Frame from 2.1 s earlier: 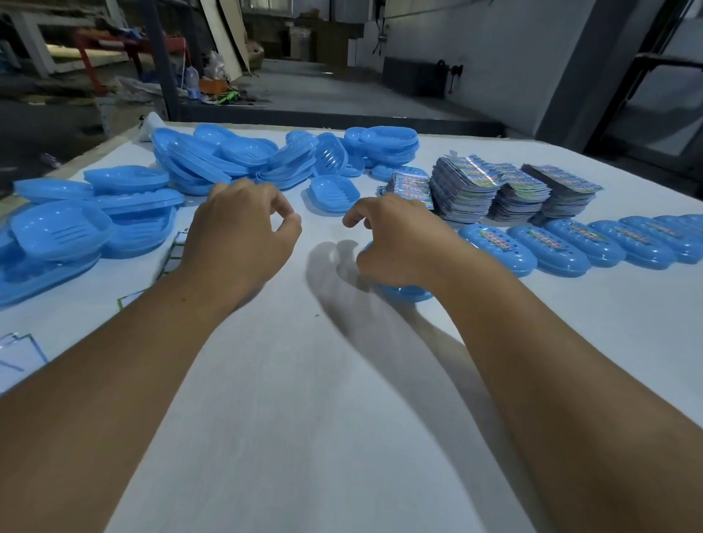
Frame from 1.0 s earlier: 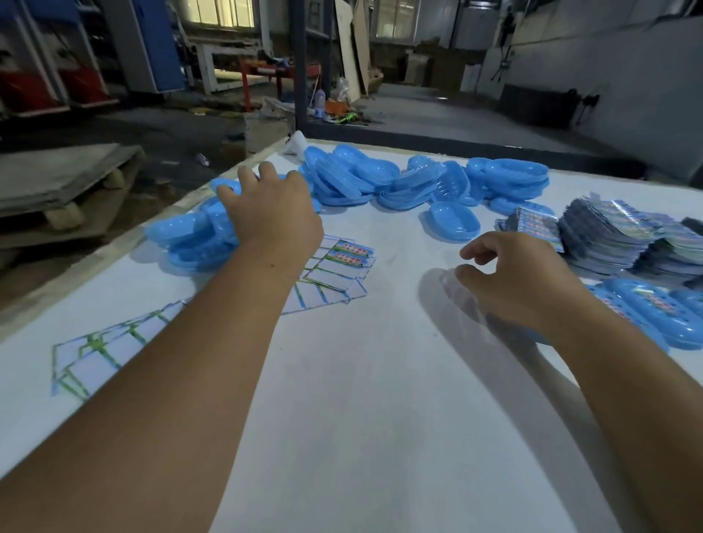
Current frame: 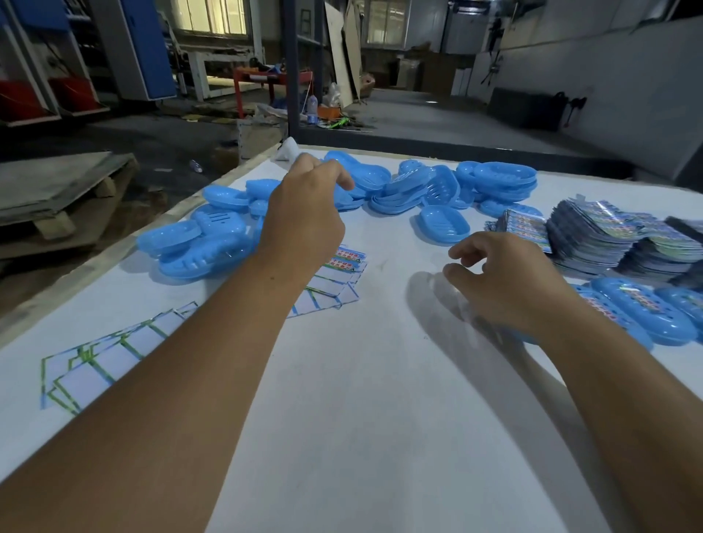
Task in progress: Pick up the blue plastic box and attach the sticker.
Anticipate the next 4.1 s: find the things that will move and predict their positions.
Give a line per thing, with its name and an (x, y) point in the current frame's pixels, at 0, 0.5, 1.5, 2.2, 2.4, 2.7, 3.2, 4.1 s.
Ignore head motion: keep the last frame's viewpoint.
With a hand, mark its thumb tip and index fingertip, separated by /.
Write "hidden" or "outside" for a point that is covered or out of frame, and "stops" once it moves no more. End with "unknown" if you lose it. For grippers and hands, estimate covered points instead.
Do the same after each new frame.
blue plastic soap box: (343, 198) (412, 254) (423, 289) (411, 292) (412, 292) stops
sticker backing sheet: (335, 274) (335, 274) (335, 274) (335, 274) (343, 279) (347, 280) (417, 239) (438, 258)
colorful printed sticker: (342, 265) hidden hidden hidden hidden hidden (401, 220) hidden
colorful printed sticker: (348, 254) (348, 254) (348, 254) (348, 254) (350, 256) (352, 262) (409, 197) (432, 207)
left hand: (314, 204)/(346, 182) (399, 225)/(424, 211) (430, 281)/(423, 270) (358, 261)/(316, 240) (356, 262)/(320, 239) (343, 251)/(328, 238) (397, 200)/(391, 202) (431, 219)/(417, 224)
right hand: (450, 263)/(449, 252) (422, 278)/(422, 216) (421, 305)/(437, 298) (418, 288)/(427, 244) (416, 292)/(421, 247) (415, 288)/(423, 246) (440, 228)/(442, 212) (447, 226)/(445, 197)

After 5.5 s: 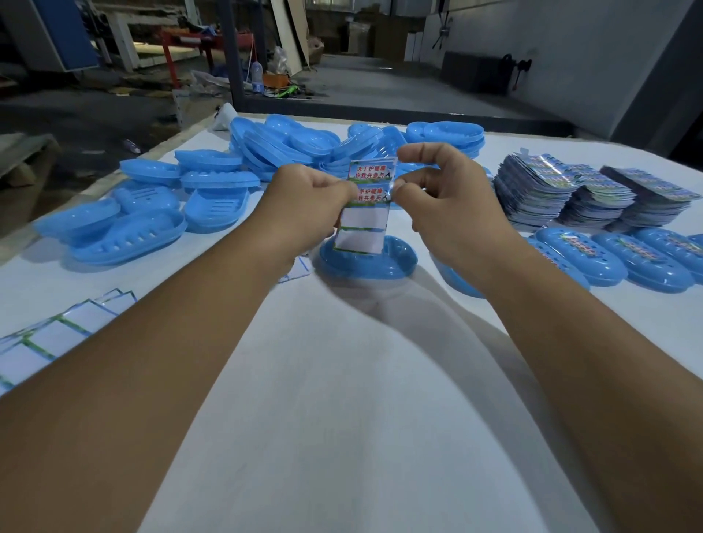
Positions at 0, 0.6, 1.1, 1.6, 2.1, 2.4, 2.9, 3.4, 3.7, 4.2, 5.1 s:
sticker backing sheet: (366, 207) (389, 208) (389, 207) (390, 207) (352, 210) (325, 219) (280, 250) (295, 268) stops
colorful printed sticker: (370, 194) (388, 197) (387, 194) (394, 196) (384, 200) (373, 207) (386, 211) (379, 215) (382, 219) (371, 203) (374, 229)
colorful printed sticker: (372, 171) (387, 173) (390, 170) (390, 170) (354, 177) (330, 187) (290, 233) hidden hidden hidden hidden
left hand: (357, 189)/(358, 208) (357, 192)/(366, 210) (366, 190)/(374, 202) (363, 187)/(371, 204) (320, 185)/(322, 208) (300, 191)/(280, 206) (271, 233)/(239, 218) (386, 196)/(376, 210) (393, 202)/(391, 208) (377, 179)/(371, 195) (376, 221)/(354, 227)
right hand: (400, 184)/(398, 153) (420, 185)/(422, 160) (401, 196)/(400, 201) (395, 189)/(394, 215) (406, 196)/(404, 223) (404, 201)/(406, 227) (404, 199)/(405, 222) (390, 202)/(404, 226) (392, 204)/(406, 225) (378, 189)/(375, 211) (381, 223)/(418, 246)

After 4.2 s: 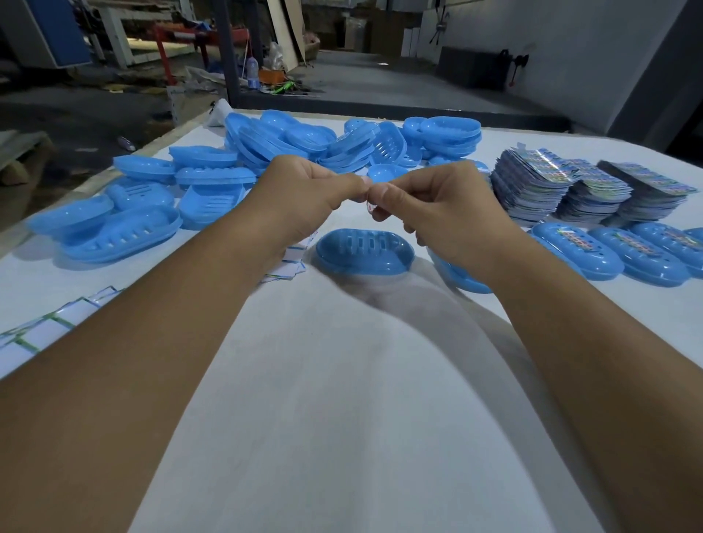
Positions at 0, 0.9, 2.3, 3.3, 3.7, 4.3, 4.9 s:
blue plastic soap box: (365, 252) (365, 252) (368, 259) (353, 252) (377, 258) (429, 270) (464, 272)
colorful printed sticker: (368, 198) (371, 224) (368, 241) (377, 244) (381, 245) hidden hidden
left hand: (374, 173)/(368, 190) (373, 216)/(351, 223) (365, 228)/(335, 237) (327, 185)/(310, 199) (331, 186)/(313, 200) (335, 193)/(316, 205) (330, 199)/(311, 215)
right hand: (375, 184)/(372, 206) (378, 219)/(415, 242) (371, 229)/(408, 252) (357, 238)/(352, 208) (347, 254)/(371, 235) (392, 238)/(413, 222) (438, 230)/(428, 214)

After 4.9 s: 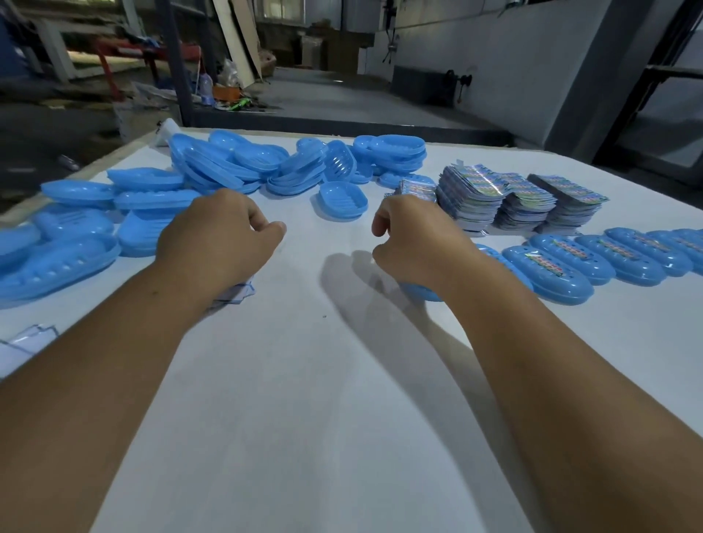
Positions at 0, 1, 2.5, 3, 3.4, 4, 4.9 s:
blue plastic soap box: (142, 232) hidden (302, 265) (298, 266) (295, 271) stops
sticker backing sheet: (234, 292) (234, 292) (234, 292) (246, 263) (295, 230) (320, 237) (325, 254)
colorful printed sticker: hidden (243, 252) hidden (262, 238) (315, 191) (325, 200) (322, 205)
left hand: (279, 220)/(261, 236) (168, 221)/(171, 201) (255, 248)/(234, 235) (248, 223)/(247, 190) (301, 191)/(291, 169) (289, 195)/(292, 171) (314, 202)/(311, 183)
right hand: (387, 246)/(376, 231) (326, 259)/(329, 260) (318, 288)/(317, 244) (308, 287)/(314, 241) (316, 210)/(321, 191) (329, 202)/(333, 182) (318, 202)/(323, 224)

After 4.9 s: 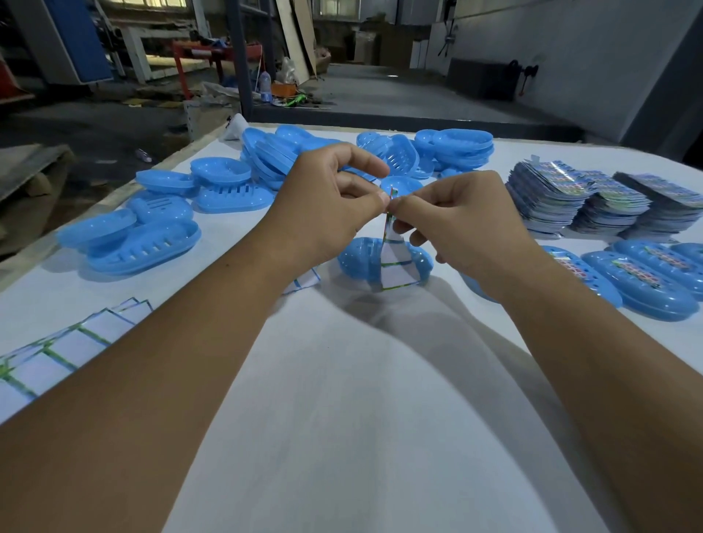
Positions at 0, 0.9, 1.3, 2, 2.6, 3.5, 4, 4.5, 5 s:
sticker backing sheet: (398, 247) (408, 266) (408, 268) (401, 252) (369, 245) (281, 258) (371, 248) (362, 240) (335, 240)
colorful printed sticker: (392, 198) hidden hidden (396, 208) (399, 210) (401, 223) (393, 223) (389, 221) (403, 207)
left hand: (385, 195)/(384, 175) (388, 213)/(396, 195) (391, 211)/(394, 195) (384, 204)/(382, 187) (343, 202)/(335, 185) (261, 223)/(256, 217) (378, 218)/(377, 229) (341, 213)/(338, 241) (320, 224)/(317, 236)
right hand: (390, 195)/(393, 218) (404, 210)/(399, 235) (405, 211)/(395, 232) (408, 208)/(403, 230) (421, 206)/(417, 225) (419, 211)/(414, 231) (409, 212)/(412, 238) (412, 212)/(413, 238) (424, 195)/(422, 220)

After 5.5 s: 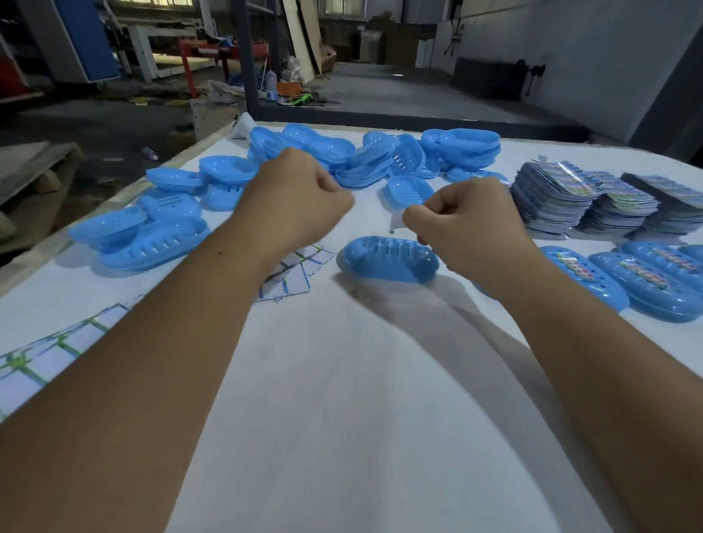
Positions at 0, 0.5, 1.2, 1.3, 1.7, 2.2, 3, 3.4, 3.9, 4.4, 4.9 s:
colorful printed sticker: (397, 221) (397, 224) (389, 209) (392, 205) (397, 202) (395, 235) (390, 248) stops
left hand: (339, 196)/(333, 210) (401, 206)/(404, 222) (380, 190)/(361, 209) (381, 185)/(361, 205) (381, 186)/(363, 207) (390, 238)/(378, 242) (380, 237)/(361, 245) (385, 239)/(360, 243) (382, 231)/(358, 232) (380, 223)/(357, 222) (366, 184)/(350, 197)
right hand: (413, 214)/(423, 233) (406, 213)/(425, 233) (412, 203)/(410, 218) (419, 202)/(426, 229) (416, 187)/(418, 220) (406, 229)/(429, 251) (396, 241)/(418, 259) (396, 241)/(423, 264) (397, 235)/(439, 242) (398, 230)/(434, 259) (373, 266)/(368, 221)

